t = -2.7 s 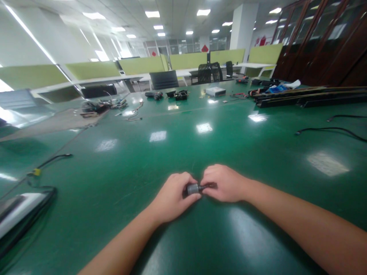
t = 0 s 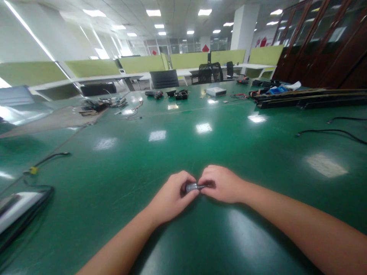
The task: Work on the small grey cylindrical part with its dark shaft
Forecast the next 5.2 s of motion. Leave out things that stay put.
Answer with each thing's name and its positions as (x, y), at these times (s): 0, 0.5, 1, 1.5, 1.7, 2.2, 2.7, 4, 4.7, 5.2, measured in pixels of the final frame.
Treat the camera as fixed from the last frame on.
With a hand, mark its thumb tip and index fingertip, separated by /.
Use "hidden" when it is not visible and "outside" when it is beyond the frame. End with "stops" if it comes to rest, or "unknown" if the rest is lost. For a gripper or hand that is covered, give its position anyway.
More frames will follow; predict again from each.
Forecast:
small dark metal spring: (204, 186) (204, 185) (206, 185) (217, 180) (215, 181) (212, 184) (203, 186) (207, 186) (214, 183) (213, 183)
left hand: (197, 191)/(196, 187) (196, 191)/(193, 187) (196, 191)/(192, 188) (193, 195)/(189, 190) (192, 195)/(189, 191) (194, 193)/(192, 189) (196, 196)/(195, 187) (196, 194)/(194, 189) (194, 196)/(191, 190) (194, 196)/(191, 191)
right hand: (202, 190)/(199, 188) (201, 191)/(198, 189) (204, 190)/(200, 188) (217, 184)/(216, 182) (216, 186)/(214, 184) (208, 191)/(207, 189) (203, 191)/(198, 189) (205, 191)/(201, 190) (214, 189)/(211, 188) (215, 188)/(212, 187)

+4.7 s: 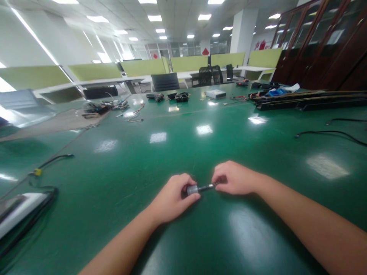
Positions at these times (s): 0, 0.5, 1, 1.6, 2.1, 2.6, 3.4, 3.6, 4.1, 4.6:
small dark metal spring: (217, 183) (217, 183) (206, 186) (207, 186) (210, 186) (219, 184) (204, 188) (206, 187) (207, 186) (209, 187)
right hand: (217, 188)/(214, 187) (218, 188)/(215, 187) (203, 192)/(200, 190) (206, 192)/(203, 189) (209, 192)/(207, 190) (221, 190)/(218, 187) (202, 194)/(200, 192) (204, 192)/(201, 190) (205, 192)/(203, 190) (208, 192)/(206, 191)

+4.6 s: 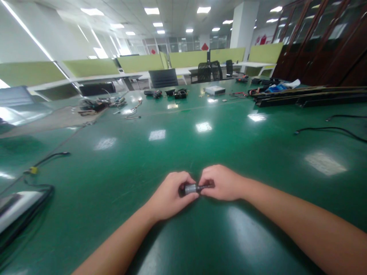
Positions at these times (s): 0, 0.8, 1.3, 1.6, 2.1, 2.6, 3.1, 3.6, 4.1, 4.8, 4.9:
small dark metal spring: (204, 186) (215, 184) (208, 183) (203, 185) (203, 184) (204, 185) (210, 184) (214, 183) (208, 183) (201, 186) (201, 186)
right hand: (203, 193)/(201, 191) (216, 190)/(215, 187) (206, 191)/(203, 186) (202, 191)/(198, 187) (201, 190)/(198, 188) (202, 190)/(199, 189) (207, 191)/(205, 188) (215, 188)/(213, 185) (204, 192)/(203, 189) (200, 191)/(197, 189) (200, 191)/(197, 189)

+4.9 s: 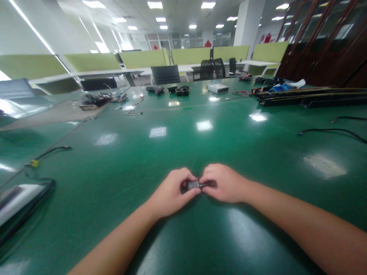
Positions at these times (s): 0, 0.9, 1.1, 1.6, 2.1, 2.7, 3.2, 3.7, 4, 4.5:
small dark metal spring: (205, 184) (208, 185) (211, 185) (218, 181) (213, 181) (205, 185) (208, 185) (213, 184) (216, 183) (220, 181)
right hand: (204, 189)/(200, 188) (207, 191)/(206, 189) (210, 191)/(209, 189) (220, 186)/(218, 185) (210, 188)/(209, 186) (206, 190)/(201, 188) (207, 191)/(203, 190) (212, 190)/(210, 188) (215, 189)/(213, 187) (221, 186)/(219, 183)

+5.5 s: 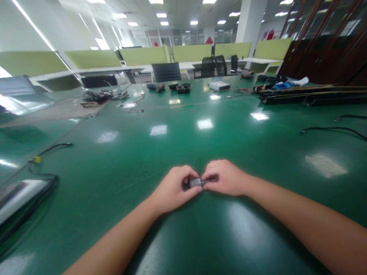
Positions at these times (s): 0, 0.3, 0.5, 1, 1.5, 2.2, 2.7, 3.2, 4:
small dark metal spring: (206, 181) (207, 181) (205, 181) (207, 182) (219, 179) (220, 180) (206, 182) (206, 181) (213, 181)
right hand: (204, 187)/(202, 185) (205, 187)/(201, 185) (204, 187)/(200, 186) (206, 187)/(202, 186) (219, 184)/(216, 183) (220, 186)/(217, 184) (204, 188)/(202, 185) (205, 187)/(203, 184) (211, 186)/(209, 185)

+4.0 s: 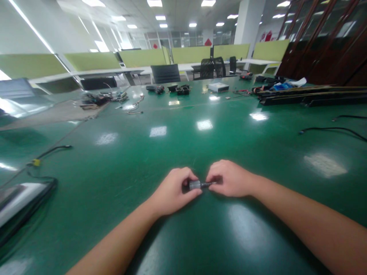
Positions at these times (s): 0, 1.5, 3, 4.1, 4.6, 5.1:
right hand: (211, 188)/(209, 186) (204, 188)/(202, 186) (220, 185)/(218, 184) (207, 189)/(201, 185) (209, 188)/(203, 187) (211, 190)/(208, 187)

